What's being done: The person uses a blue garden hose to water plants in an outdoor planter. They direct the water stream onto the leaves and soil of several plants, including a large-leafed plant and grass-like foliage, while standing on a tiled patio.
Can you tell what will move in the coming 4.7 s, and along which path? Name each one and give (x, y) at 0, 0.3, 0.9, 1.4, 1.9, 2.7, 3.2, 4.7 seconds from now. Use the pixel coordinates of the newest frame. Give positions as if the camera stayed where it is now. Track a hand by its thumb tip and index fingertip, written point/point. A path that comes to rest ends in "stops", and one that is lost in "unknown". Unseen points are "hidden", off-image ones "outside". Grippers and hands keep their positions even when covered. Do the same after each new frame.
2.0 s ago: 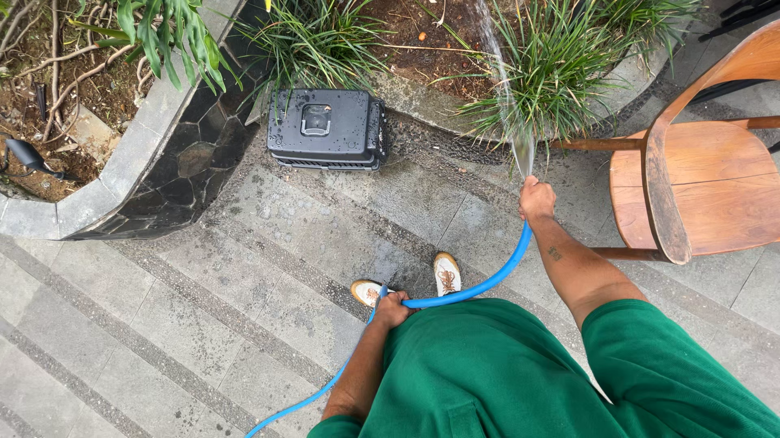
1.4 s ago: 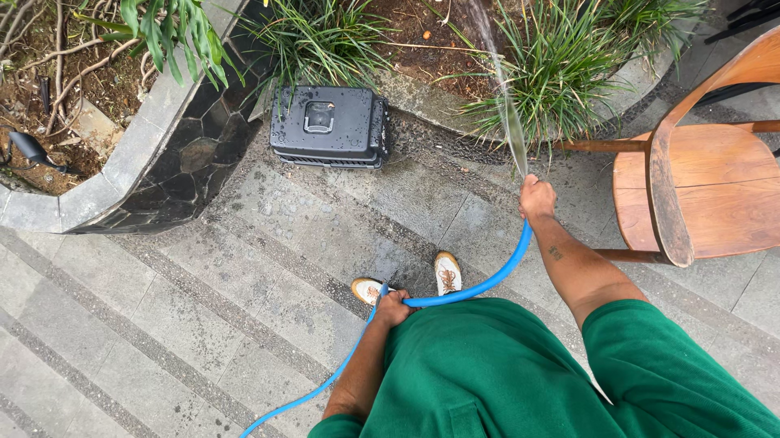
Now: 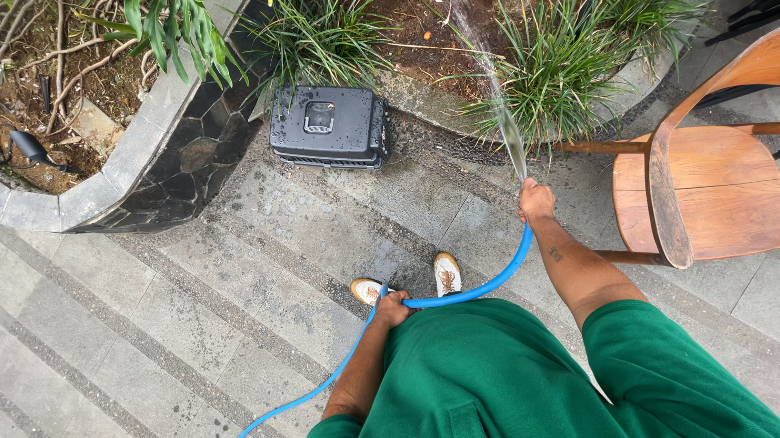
right hand: (530, 180)/(521, 200) (528, 179)/(519, 200) (526, 186)/(520, 208) (516, 187)/(513, 208) (512, 190)/(510, 210) (517, 191)/(515, 212) (517, 191)/(515, 214) (526, 195)/(523, 216)

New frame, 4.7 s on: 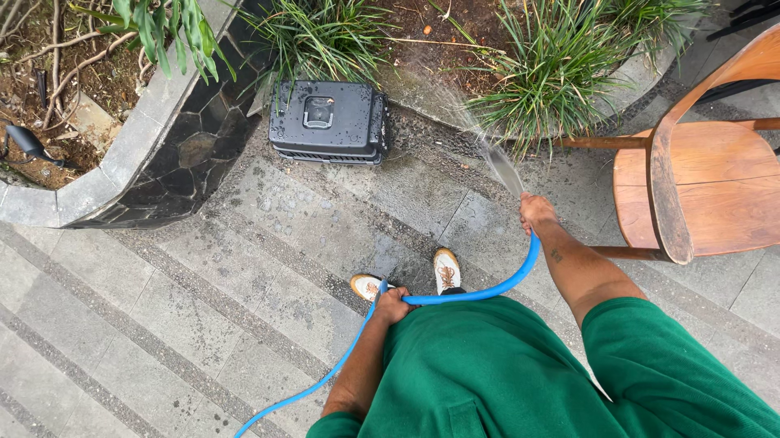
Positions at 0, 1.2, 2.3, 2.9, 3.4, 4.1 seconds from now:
right hand: (524, 192)/(521, 213) (537, 193)/(529, 213) (539, 200)/(532, 220) (537, 194)/(529, 214) (551, 201)/(540, 217) (553, 195)/(539, 214)

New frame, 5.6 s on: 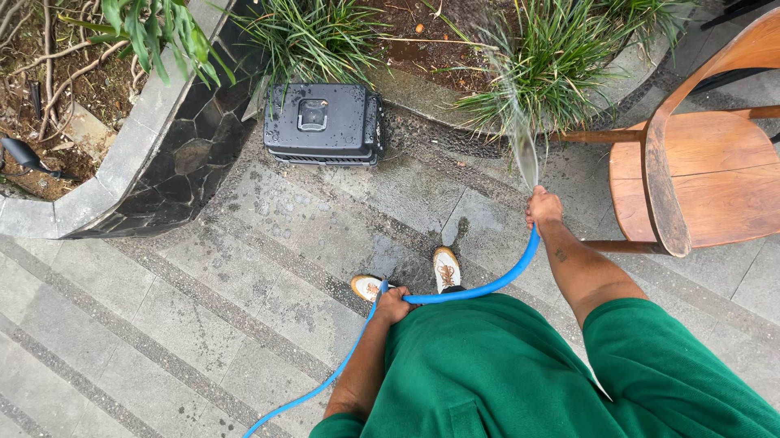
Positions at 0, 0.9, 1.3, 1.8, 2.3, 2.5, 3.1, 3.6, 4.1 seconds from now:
blue garden hose: (483, 290) (483, 289) (483, 288) (482, 286) (482, 285) (483, 282) (482, 281) (477, 271) (453, 247)
left hand: (420, 306)/(410, 302) (420, 306)/(411, 302) (420, 307)/(411, 303) (421, 307)/(411, 303) (421, 306)/(412, 302) (421, 305)/(412, 301) (420, 306)/(411, 302) (418, 304)/(409, 300) (398, 292)/(388, 293)
right hand: (537, 186)/(530, 204) (539, 182)/(529, 201) (542, 182)/(532, 198) (548, 178)/(535, 196) (548, 174)/(535, 190) (549, 173)/(535, 190) (549, 173)/(534, 190) (543, 161)/(530, 176) (514, 140)/(503, 154)

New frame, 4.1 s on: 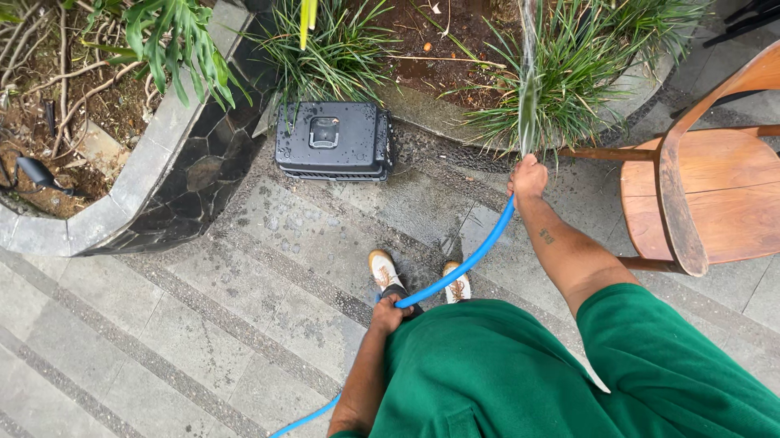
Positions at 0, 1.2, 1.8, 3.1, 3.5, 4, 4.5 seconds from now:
blue garden hose: (470, 262) (408, 209) (404, 203) (398, 199) (408, 211) (420, 232) (410, 227)
left hand: (415, 308)/(404, 309) (368, 259)/(368, 256) (372, 256)/(372, 257) (371, 257)/(371, 257) (371, 259)/(371, 261) (375, 267)/(371, 267) (369, 266)/(366, 265)
right hand: (529, 157)/(518, 170) (465, 111)/(451, 127) (455, 100)/(442, 116) (438, 89)/(426, 101) (468, 115)/(454, 129) (477, 141)/(466, 157) (471, 136)/(457, 152)

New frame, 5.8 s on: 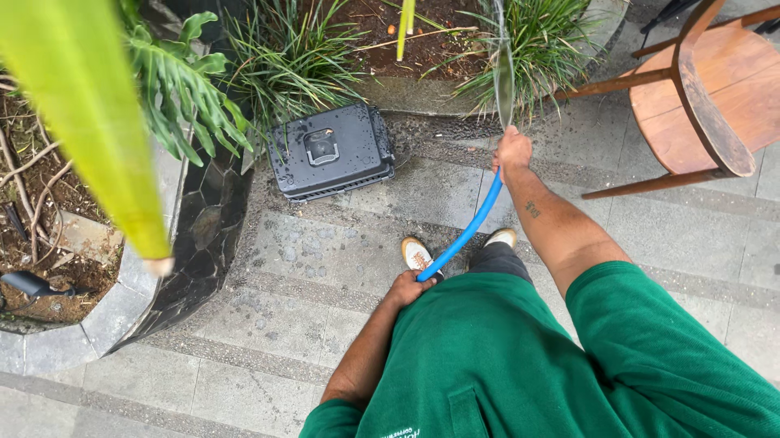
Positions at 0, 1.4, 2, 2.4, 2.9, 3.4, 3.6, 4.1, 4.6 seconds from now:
blue garden hose: (469, 231) (526, 247) (532, 245) (534, 257) stops
left hand: (434, 282)/(428, 281) (487, 286)/(473, 284) (489, 287)/(475, 285) (489, 292)/(476, 288) stops
right hand: (512, 129)/(502, 145) (567, 144)/(556, 162) (581, 147)/(570, 165) (586, 164)/(576, 180) (582, 171)/(571, 187) (586, 167)/(575, 184) (594, 171)/(582, 186) (601, 171)/(588, 187) (606, 169)/(590, 185)

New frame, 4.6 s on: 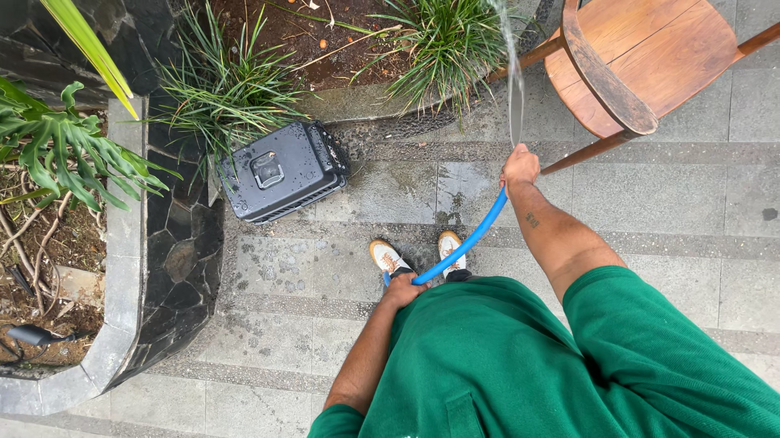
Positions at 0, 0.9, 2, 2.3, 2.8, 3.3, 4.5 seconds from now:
right hand: (522, 145)/(509, 164) (522, 144)/(509, 163) (521, 141)/(508, 162) (521, 139)/(506, 155) (523, 138)/(508, 152) (521, 136)/(506, 150) (512, 133)/(501, 150)

